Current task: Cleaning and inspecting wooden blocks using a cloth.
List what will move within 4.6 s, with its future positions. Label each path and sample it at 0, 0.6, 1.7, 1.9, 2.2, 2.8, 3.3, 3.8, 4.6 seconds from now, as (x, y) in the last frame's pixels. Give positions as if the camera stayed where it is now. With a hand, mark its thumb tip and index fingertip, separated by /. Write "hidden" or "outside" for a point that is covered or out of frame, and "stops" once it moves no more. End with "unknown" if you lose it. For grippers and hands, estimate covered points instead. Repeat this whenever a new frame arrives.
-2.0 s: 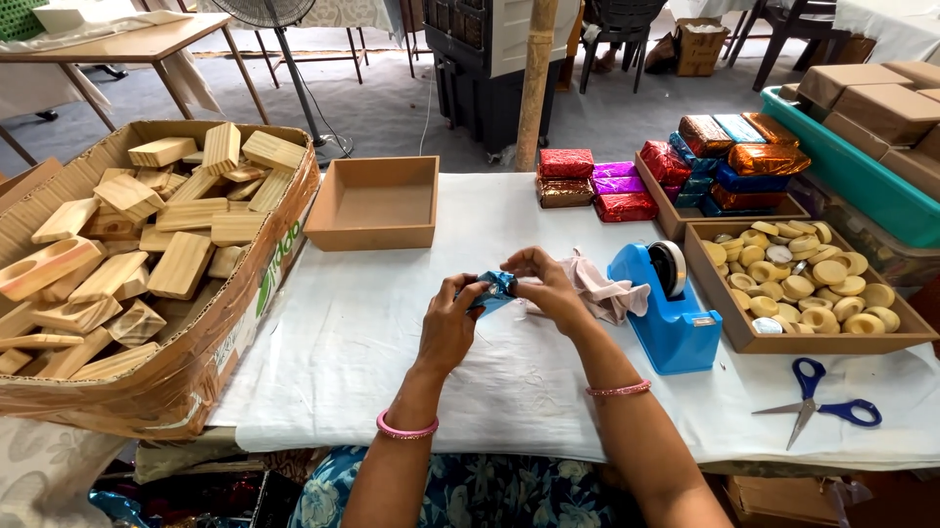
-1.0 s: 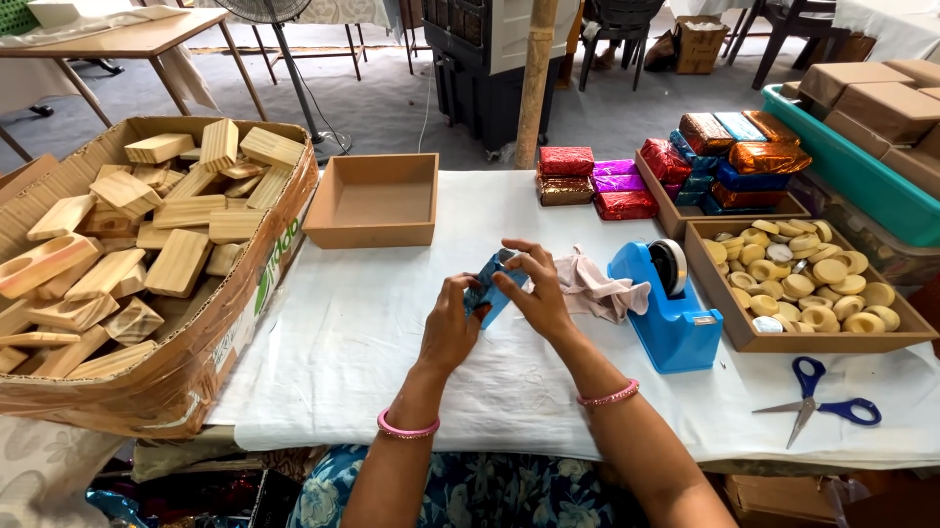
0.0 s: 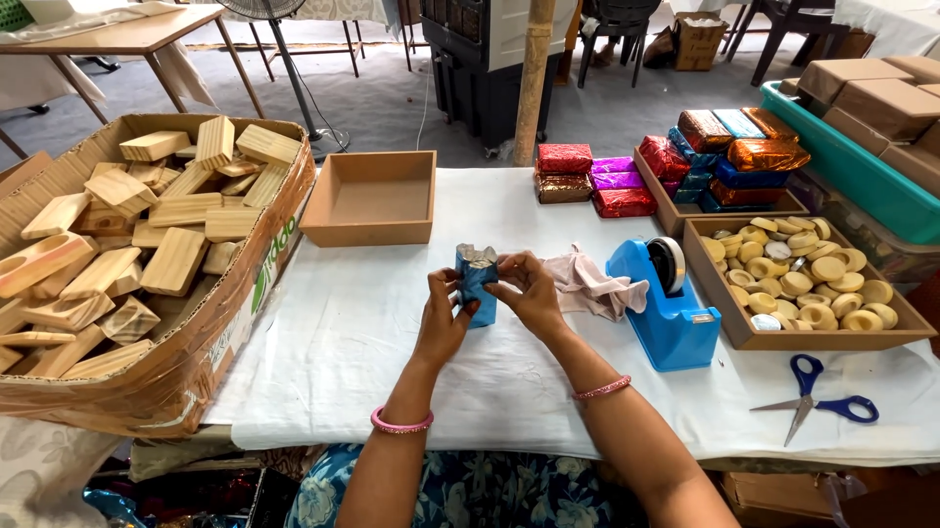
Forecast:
left hand: (478, 300)/(454, 275) (483, 297)/(473, 283) (486, 300)/(452, 275) (485, 300)/(457, 275) (484, 299)/(461, 272) (481, 298)/(465, 267) (481, 295)/(473, 273) (480, 290)/(478, 279) (470, 285)/(454, 265)
right hand: (488, 288)/(502, 268) (489, 284)/(494, 279) (488, 295)/(489, 257) (493, 278)/(505, 258) (489, 281)/(509, 262) (503, 278)/(514, 267) (490, 282)/(491, 272) (489, 283)/(485, 285) (494, 280)/(505, 264)

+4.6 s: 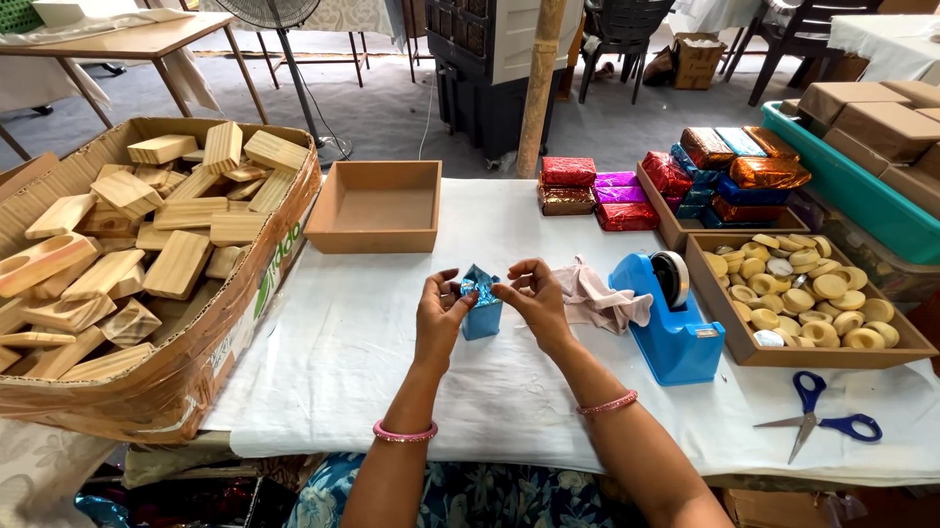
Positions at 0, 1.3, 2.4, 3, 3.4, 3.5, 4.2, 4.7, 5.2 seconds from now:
blue foil-wrapped block: (479, 304) (483, 300) (482, 316) (484, 316) (485, 316) (484, 316) (489, 299) (497, 301) (498, 298)
left hand: (473, 292)/(458, 273) (482, 296)/(475, 285) (469, 307)/(470, 302) (471, 303)/(475, 301) (477, 303)/(480, 296) (476, 303)/(479, 296) (488, 305)/(494, 282) (499, 304)/(505, 285) (499, 303)/(506, 283)
right hand: (497, 289)/(508, 273) (494, 291)/(500, 275) (493, 304)/(483, 294) (493, 314)/(486, 296) (495, 300)/(493, 293) (493, 302)/(490, 294) (516, 295)/(513, 287) (720, 298)/(724, 310) (737, 329)/(731, 335)

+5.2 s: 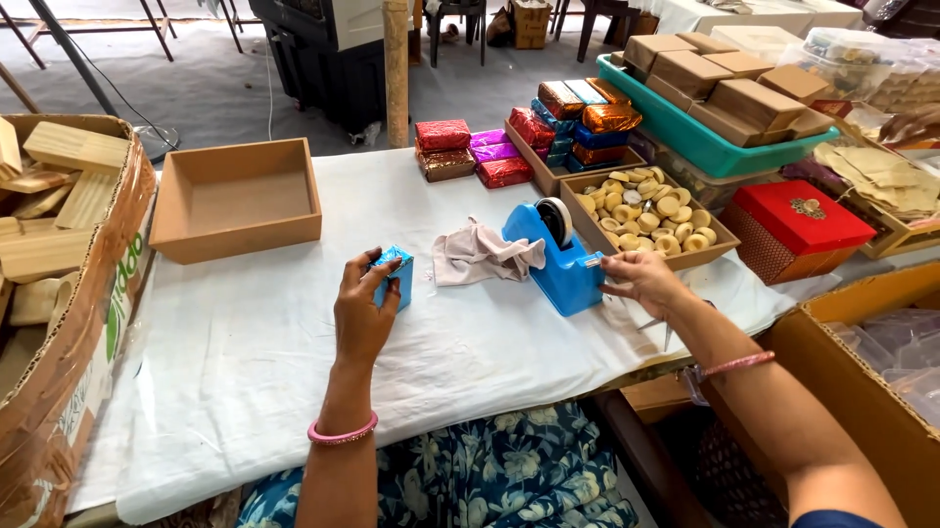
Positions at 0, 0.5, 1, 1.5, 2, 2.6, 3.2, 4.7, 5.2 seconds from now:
blue foil-wrapped block: (394, 277) (394, 274) (395, 280) (400, 282) (399, 283) (407, 274) (418, 260) (445, 140) (458, 143)
left hand: (395, 281)/(399, 260) (396, 282)/(396, 259) (399, 288)/(363, 241) (401, 292)/(366, 240) (412, 290)/(403, 276) (420, 285)/(378, 238) (425, 289)/(407, 246) (444, 317)/(428, 283) (443, 313)/(427, 284)
right hand: (605, 261)/(602, 267) (597, 312)/(606, 309) (418, 258)/(428, 271) (407, 268)/(418, 273) (438, 261)/(447, 251) (424, 291)/(406, 254) (430, 280)/(418, 242) (450, 168)/(448, 163) (441, 185)/(447, 161)

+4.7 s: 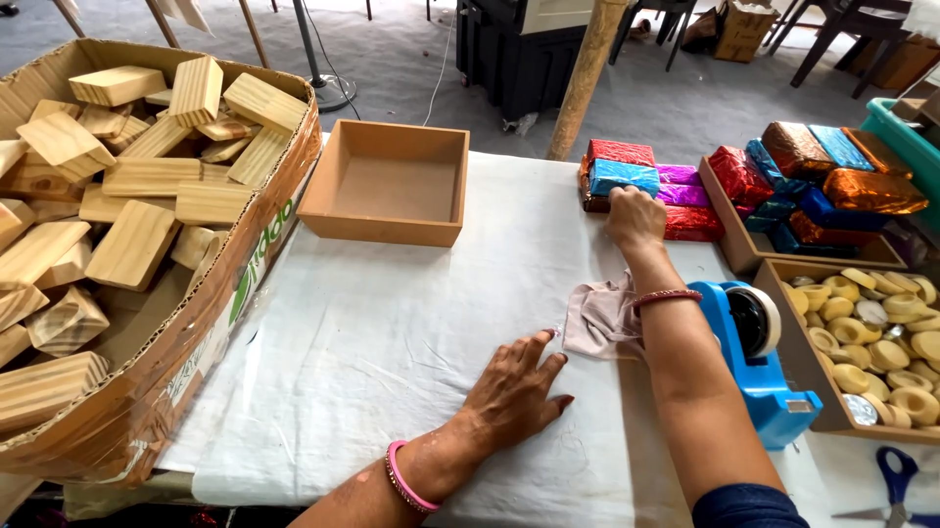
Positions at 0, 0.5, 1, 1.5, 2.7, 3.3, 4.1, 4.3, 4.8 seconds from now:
blue foil-wrapped block: (624, 179) (649, 199) stops
pale pink cloth: (602, 318) (602, 318) (602, 318) (602, 318) (687, 362) (574, 354) (556, 310) (569, 311) (559, 317)
light wooden block assembly: hidden hidden hidden hidden (154, 145) (502, 305) (521, 325) (530, 325) (520, 342)
left hand: (567, 403)/(560, 356) (568, 398)/(558, 357) (450, 272)/(440, 245) (106, 323)/(83, 296) (45, 227)/(88, 165) (483, 319)/(506, 311) (499, 316)/(517, 303) (516, 325)/(506, 317) (523, 353)/(524, 315)
right hand: (617, 210)/(617, 204) (602, 229)/(617, 203) (568, 293)/(589, 288) (574, 311)/(593, 307) (607, 304)/(610, 302) (511, 368)/(501, 318) (543, 329)/(543, 288) (559, 314)/(557, 285) (554, 332)/(544, 299)

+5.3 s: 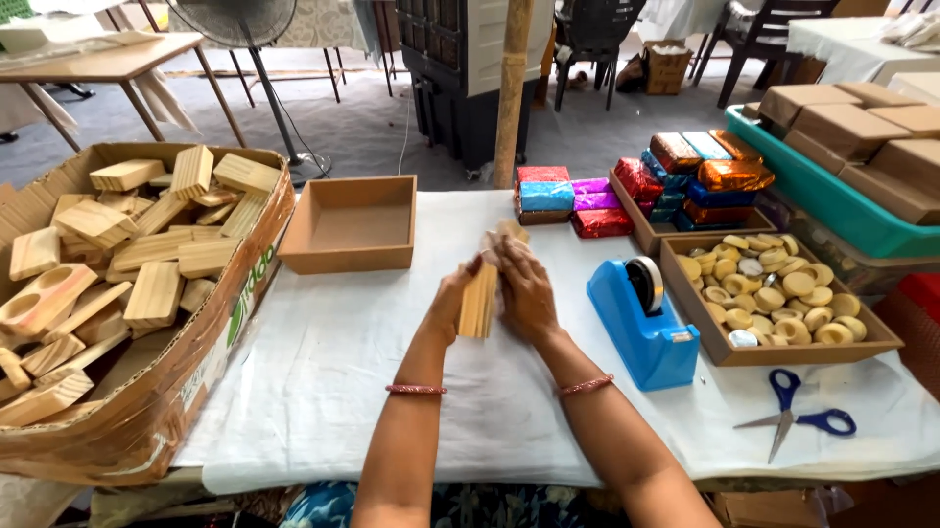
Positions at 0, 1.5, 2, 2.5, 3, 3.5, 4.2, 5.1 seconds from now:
pale pink cloth: (504, 252) (469, 279) (463, 294) (489, 286) (511, 271) (498, 262) (496, 251) (481, 293)
light wooden block assembly: (482, 292) (485, 281) (453, 253) (461, 270) (482, 279) (491, 316) (490, 312) (478, 298)
left hand: (477, 257)/(490, 271) (447, 271)/(465, 261) (423, 267)/(426, 263) (455, 271)/(458, 256) (479, 275)/(484, 255) (494, 300)/(501, 267) (488, 301)/(501, 273) (461, 265)/(474, 254)
right hand: (503, 274)/(499, 245) (480, 285)/(474, 257) (468, 299)/(470, 276) (489, 276)/(488, 265) (520, 268)/(505, 247) (508, 273)/(496, 250) (504, 269)/(494, 241) (488, 302)/(478, 285)

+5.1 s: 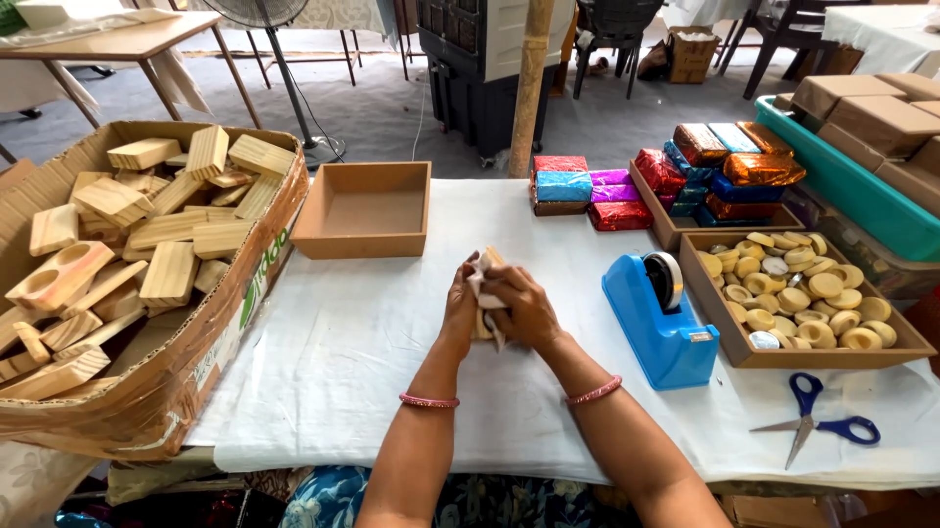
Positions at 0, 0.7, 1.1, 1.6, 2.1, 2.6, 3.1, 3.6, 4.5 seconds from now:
pale pink cloth: (488, 293) (486, 315) (479, 312) (489, 314) (495, 316) (495, 326) (526, 323) (521, 313) (494, 325)
light wooden block assembly: (483, 298) (480, 279) (471, 278) (476, 279) (461, 277) (467, 269) (500, 255) (483, 250) (477, 249)
left hand: (467, 264)/(480, 252) (467, 265)/(477, 263) (447, 258)/(463, 254) (453, 259)/(472, 252) (438, 260)/(448, 248) (441, 255)/(455, 245) (478, 232)/(493, 235) (455, 240)/(481, 241) (459, 241)/(459, 227)
right hand: (494, 302)/(484, 285) (484, 295)/(481, 278) (476, 300)/(473, 291) (499, 301)/(488, 287) (491, 300)/(487, 286) (482, 312)/(479, 297) (524, 294)/(514, 287) (502, 301)/(496, 294) (490, 297)/(486, 287)

